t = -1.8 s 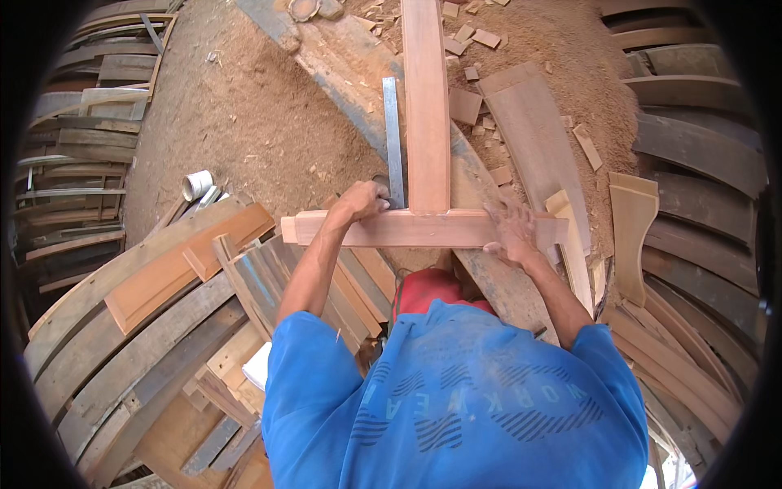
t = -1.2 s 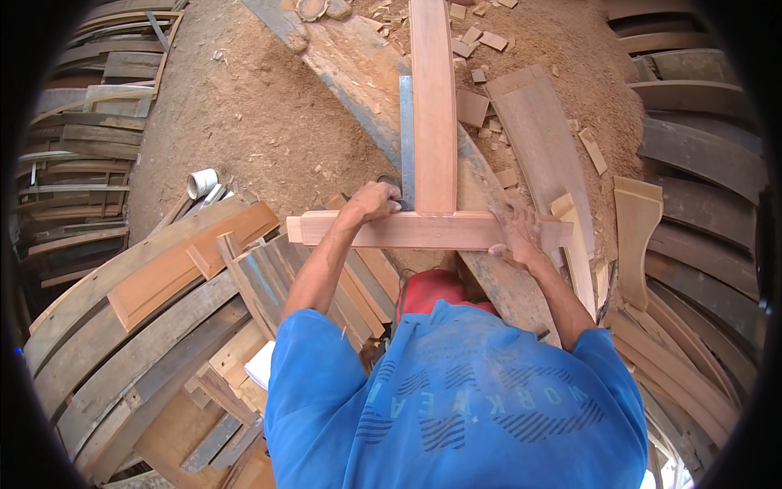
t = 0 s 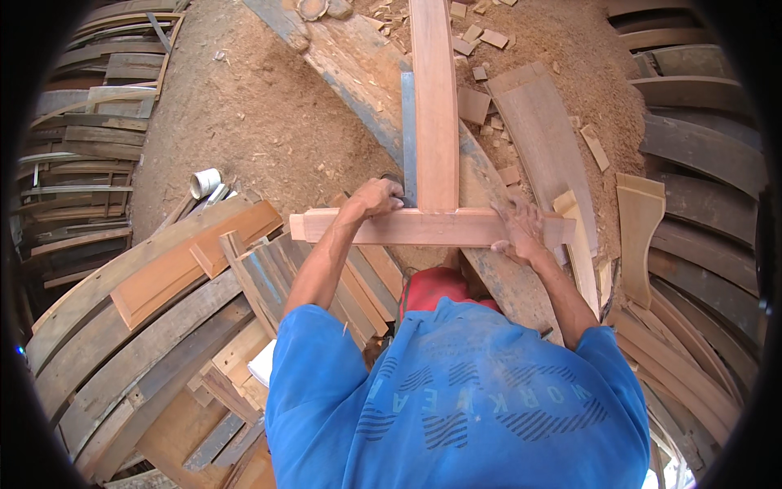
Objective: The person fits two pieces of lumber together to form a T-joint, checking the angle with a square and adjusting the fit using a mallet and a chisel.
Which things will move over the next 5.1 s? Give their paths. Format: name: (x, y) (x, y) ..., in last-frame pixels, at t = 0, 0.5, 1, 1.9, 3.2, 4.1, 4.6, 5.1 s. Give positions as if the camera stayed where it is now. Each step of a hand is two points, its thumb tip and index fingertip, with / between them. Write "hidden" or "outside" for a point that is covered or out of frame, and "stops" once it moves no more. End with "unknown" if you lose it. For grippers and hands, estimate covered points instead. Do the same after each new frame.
T-shaped wooden assembly: (437, 193) (437, 193) (438, 193) (438, 184) (441, 194) (497, 199) (504, 213) (408, 231)
metal try square: (409, 153) (408, 153) (409, 155) (515, 201) (561, 269) stops
left hand: (398, 203)/(398, 195) (397, 203)/(398, 196) (398, 204)/(398, 197) (450, 214)/(429, 207) (445, 218)/(428, 190) (485, 210)/(484, 202) (476, 140)/(499, 153) (378, 96)/(462, 130)
right hand: (491, 253)/(495, 204) (493, 252)/(495, 204) (493, 253)/(494, 204) (510, 232)/(505, 240) (559, 209)/(552, 209) (533, 235)/(534, 219) (517, 256)/(523, 239) (465, 271)/(468, 222)

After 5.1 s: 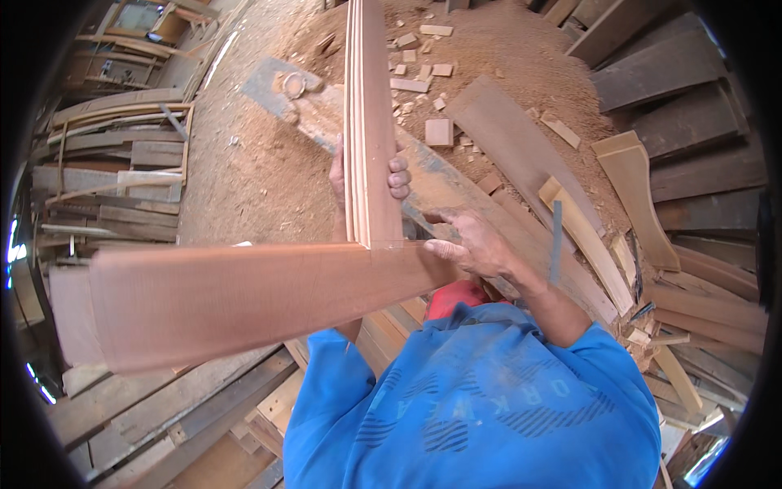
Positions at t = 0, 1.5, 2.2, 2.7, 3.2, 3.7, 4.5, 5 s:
T-shaped wooden assembly: (376, 226) (412, 242) (430, 227) (439, 217) (447, 221) (448, 222) (450, 213) (448, 221)
left hand: (334, 139)/(395, 144) (390, 202)/(427, 193) (453, 291)/(462, 297) (449, 245)/(430, 243) (453, 241)/(423, 242) (454, 240)/(419, 237) (460, 220)/(426, 196) (539, 287)/(533, 243)
right hand: (428, 247)/(430, 214) (416, 250)/(419, 243) (436, 233)/(449, 225) (448, 223)/(461, 213) (498, 222)/(510, 223) (467, 227)/(481, 225) (550, 256)/(556, 254) (569, 211)/(566, 215)

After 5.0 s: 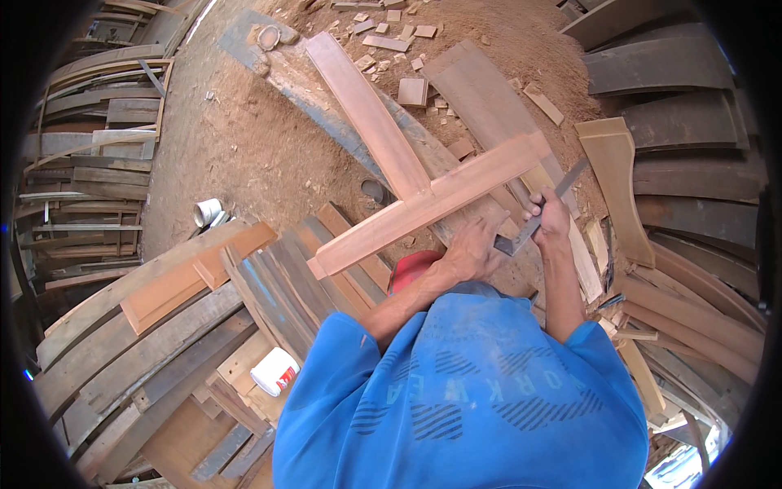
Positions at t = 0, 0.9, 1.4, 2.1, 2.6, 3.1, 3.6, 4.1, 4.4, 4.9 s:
metal try square: (538, 220) (426, 108) (410, 133) (407, 134) (372, 112) (336, 164) (347, 173) (361, 161) stops
left hand: (503, 260)/(499, 213) (416, 212)/(395, 209) (416, 211)/(397, 210) (415, 212)/(397, 208) (415, 185)/(378, 156) (363, 203)/(362, 205) (369, 219)/(368, 216) (381, 215)/(382, 207) (384, 212)/(383, 208) (387, 212)/(387, 207)
right hand: (542, 185)/(538, 189) (457, 162)/(454, 161) (458, 177)/(452, 175) (454, 181)/(448, 178) (405, 171)/(397, 167) (467, 201)/(460, 166) (472, 212)/(461, 170) stops

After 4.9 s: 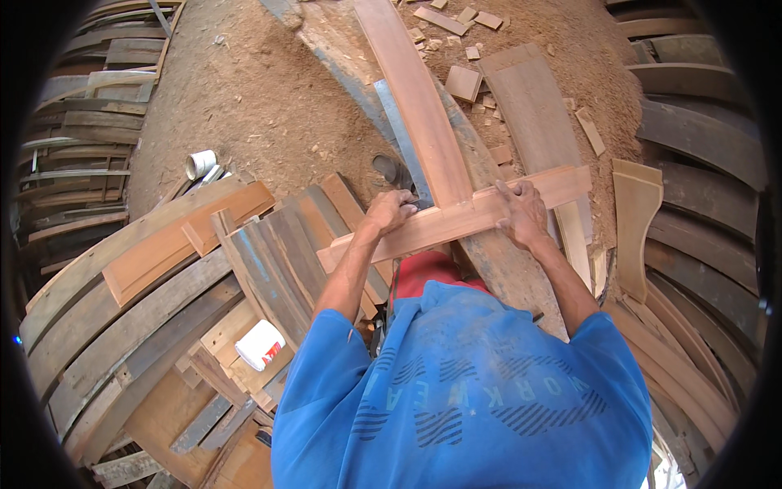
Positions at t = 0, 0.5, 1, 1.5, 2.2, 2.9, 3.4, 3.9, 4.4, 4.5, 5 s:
T-shaped wooden assembly: (451, 188) (451, 188) (451, 187) (449, 181) (447, 171) (446, 171) (447, 170) (448, 172) (452, 171) (451, 166) (448, 164)
metal try square: (407, 152) (407, 151) (405, 148) (399, 151) (387, 140) (394, 142) (395, 143) (394, 142) (527, 227) (525, 234) (525, 239)
left hand: (413, 210)/(413, 203) (413, 209)/(411, 204) (413, 211)/(411, 202) (414, 206)/(411, 203) (409, 200)/(407, 194) (413, 198)/(410, 193) (414, 198)/(410, 196) (418, 201)/(417, 192) (460, 185)/(448, 142) (459, 179)/(452, 137) (458, 175)/(458, 147)
right hand: (502, 224)/(501, 183) (503, 224)/(502, 183) (504, 227)/(501, 185) (508, 209)/(502, 168) (476, 204)/(463, 176) (485, 206)/(480, 174) (486, 206)/(481, 174) (482, 207)/(490, 174) (524, 252)/(522, 257) (522, 261)/(525, 263) (521, 279)/(536, 264)

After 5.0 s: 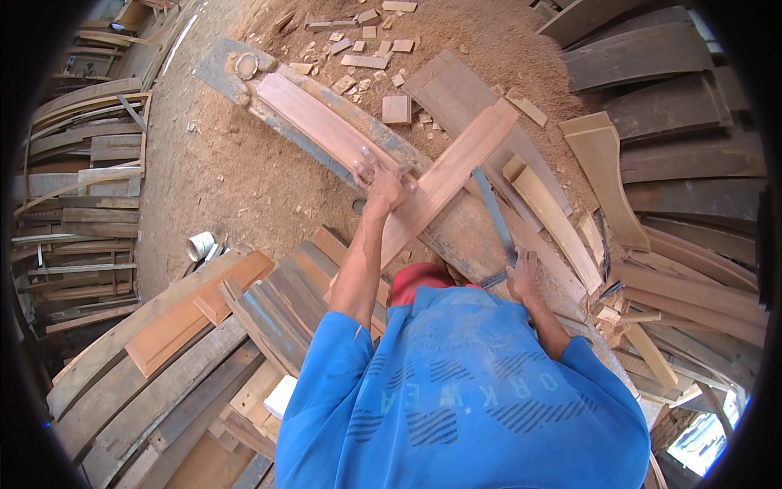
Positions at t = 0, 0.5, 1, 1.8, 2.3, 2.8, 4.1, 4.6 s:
T-shaped wooden assembly: (400, 181) (400, 181) (400, 181) (396, 187) (401, 189) (404, 192) (401, 192) (329, 125)
metal try square: (501, 230) (502, 227) (502, 225) (569, 238) (473, 114) (398, 122) (388, 151) (304, 148)
left hand: (415, 190)/(408, 166) (418, 189)/(406, 162) (409, 198)/(373, 165) (447, 246)/(436, 210) (411, 206)/(381, 201) (409, 215)/(388, 213) (407, 218)/(388, 216) (380, 186)/(350, 154)
right hand: (510, 268)/(519, 249) (512, 264)/(521, 248) (511, 264)/(523, 251) (589, 218)/(577, 211) (467, 173)/(475, 160) (431, 156)/(425, 149) (437, 176)/(430, 172) (340, 168)/(333, 160)

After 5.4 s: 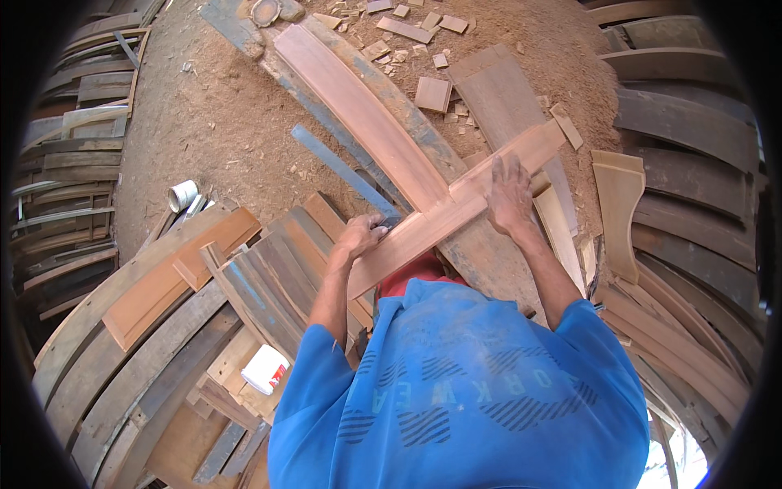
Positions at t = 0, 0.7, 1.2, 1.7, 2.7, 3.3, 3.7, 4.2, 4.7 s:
metal try square: (352, 178) (371, 167) (371, 167) (374, 167) (315, 303) (316, 278) (314, 274) stops
left hand: (384, 230)/(384, 224) (395, 224)/(393, 218) (396, 225)/(397, 215) (398, 224)/(397, 218) (332, 292)/(327, 298) (333, 286)/(329, 292) (335, 287)/(328, 297) (332, 285)/(324, 295) (330, 287)/(321, 295)
right hand: (488, 195)/(500, 157) (489, 195)/(500, 157) (491, 196)/(501, 157) (493, 195)/(503, 155) (531, 121)/(559, 119) (532, 129)/(558, 125) (374, 145)/(396, 97) (364, 143)/(389, 95) (363, 145)/(387, 95)

